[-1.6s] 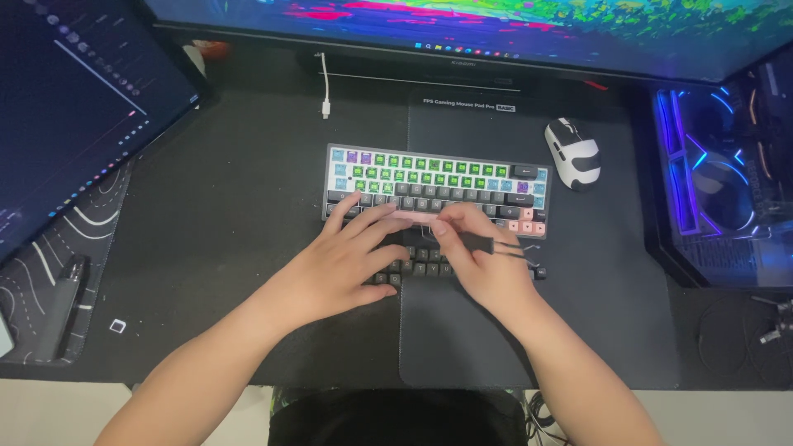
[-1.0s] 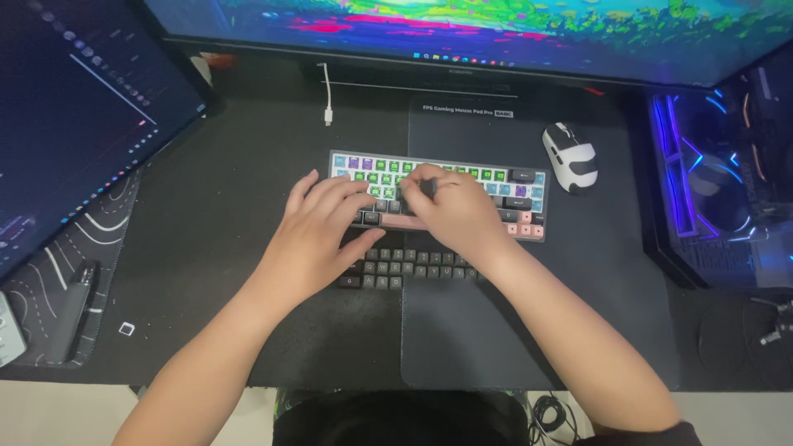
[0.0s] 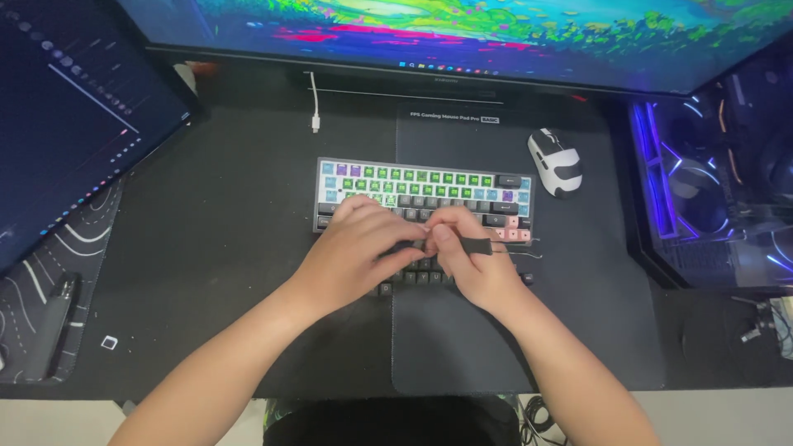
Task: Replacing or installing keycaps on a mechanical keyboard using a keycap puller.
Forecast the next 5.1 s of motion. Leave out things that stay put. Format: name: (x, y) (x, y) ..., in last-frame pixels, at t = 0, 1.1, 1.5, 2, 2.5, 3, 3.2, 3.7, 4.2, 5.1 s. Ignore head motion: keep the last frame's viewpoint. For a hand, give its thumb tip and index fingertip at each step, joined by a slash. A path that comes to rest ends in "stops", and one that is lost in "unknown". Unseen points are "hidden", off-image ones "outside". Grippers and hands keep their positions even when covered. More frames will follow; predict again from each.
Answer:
keycap puller: (477, 245) (488, 242) (491, 231) (448, 203) (424, 162) (475, 243) (477, 249) (485, 242) (508, 233) (504, 224)
dark gray keycap: (420, 245) hidden hidden (399, 290) stops
dark gray keycap: (404, 201) (404, 201) (404, 201) (404, 201) (404, 201) (421, 249) (425, 253) (428, 255) (415, 293) (413, 293)
left hand: (418, 256)/(427, 235) (404, 307)/(404, 291) (406, 304)/(403, 282) (379, 219)/(382, 203) (378, 220)/(383, 201) (419, 263)/(425, 236) (426, 262)/(432, 240) (423, 263)/(425, 246) (417, 306)/(413, 289) (417, 306)/(418, 285)
right hand: (441, 229)/(428, 232) (451, 221)/(439, 212) (457, 215)/(451, 223) (426, 196)/(418, 196) (401, 171)/(405, 203) (439, 226)/(428, 248) (442, 235)/(431, 229) (449, 229)/(438, 232) (472, 209)/(458, 221) (492, 200)/(463, 205)

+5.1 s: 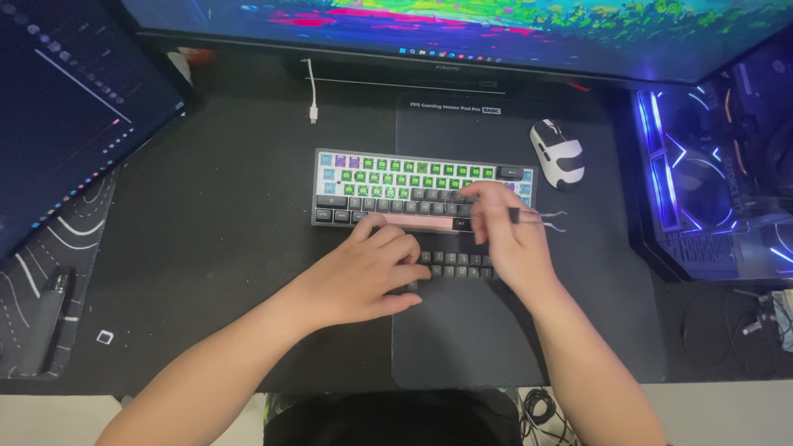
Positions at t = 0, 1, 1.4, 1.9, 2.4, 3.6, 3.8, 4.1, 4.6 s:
keycap puller: (506, 216) (448, 156) (474, 230) (490, 233) (501, 234) (500, 230) (499, 229) (497, 228) (500, 219)
dark gray keycap: (418, 193) (415, 195) (418, 243) hidden hidden (429, 288) (429, 288) (429, 287) hidden
left hand: (417, 300)/(418, 278) (392, 224)/(397, 205) (422, 262)/(420, 231) (375, 250)/(388, 243) (417, 305)/(428, 306) (425, 294)/(428, 276) (426, 298)/(434, 275) (426, 296)/(431, 278) (425, 297)/(433, 282)
right hand: (493, 192)/(463, 197) (419, 158)/(417, 197) (443, 215)/(437, 246) (458, 209)/(447, 232) (468, 209)/(456, 226) (468, 208)/(457, 225) (467, 207)/(456, 224) (464, 209)/(455, 222) (463, 201)/(462, 203)

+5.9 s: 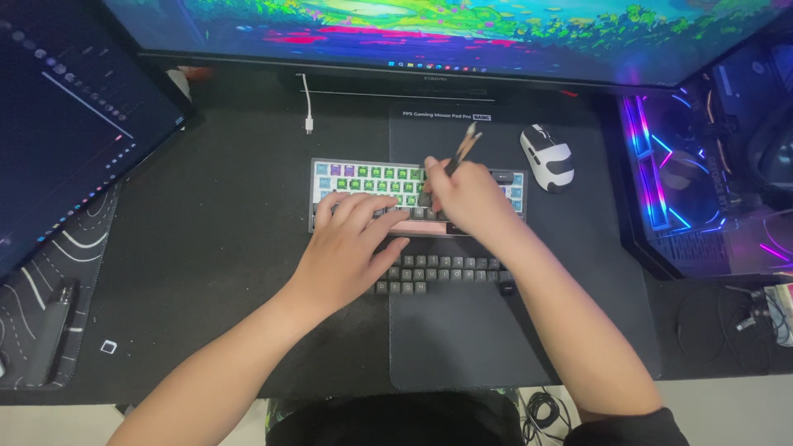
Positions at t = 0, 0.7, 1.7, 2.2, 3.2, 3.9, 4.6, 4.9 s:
keycap puller: (454, 162) (479, 243) (505, 203) (478, 198) (486, 218) (488, 212) (494, 219) (514, 205)
dark gray keycap: (424, 199) (428, 245) (433, 274) (436, 286) stops
dark gray keycap: (440, 200) (440, 200) (440, 200) (440, 200) (437, 226) (436, 222) (440, 229) hidden
left hand: (401, 242)/(406, 216) (424, 249)/(432, 235) (439, 304)/(441, 277) (419, 250)/(422, 229) (435, 238)/(442, 212) (430, 233)/(437, 215) (439, 243)/(445, 222) (458, 313)/(465, 295)
right hand: (430, 165)/(428, 204) (437, 225)/(429, 217) (470, 190)/(469, 194) (455, 188)/(449, 198) (454, 200)/(440, 227) (451, 203)/(436, 213) (455, 204)/(446, 191) (481, 184)/(468, 179)

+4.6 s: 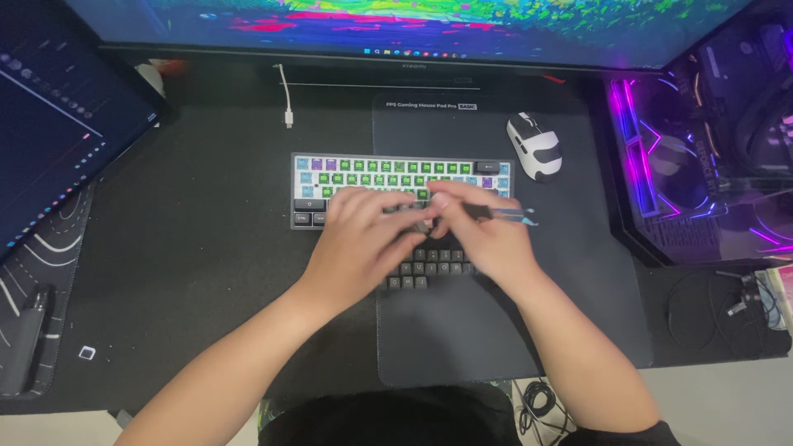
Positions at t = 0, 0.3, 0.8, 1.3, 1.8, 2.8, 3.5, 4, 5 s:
keycap puller: (477, 212) (496, 197) (498, 200) (515, 187) (473, 189) (478, 169) (479, 205) (510, 175) (528, 171)
dark gray keycap: (423, 224) hidden hidden hidden hidden (435, 282) stops
dark gray keycap: (435, 194) (435, 194) (435, 194) (435, 194) (435, 194) (441, 193) (425, 222) hidden hidden
left hand: (421, 238)/(427, 217) (443, 309)/(450, 291) (439, 303)/(441, 288) (435, 296)/(439, 284) (441, 294)/(440, 279) (418, 219)/(423, 193) (422, 230)/(426, 210) (454, 272)/(451, 253) (447, 290)/(451, 275)
right hand: (438, 198)/(427, 185) (463, 176)/(450, 172) (471, 171)/(453, 163) (490, 159)/(463, 159) (456, 174)/(453, 192) (451, 155)/(442, 195) (434, 196)/(427, 205) (473, 158)/(461, 169) (512, 144)/(476, 158)

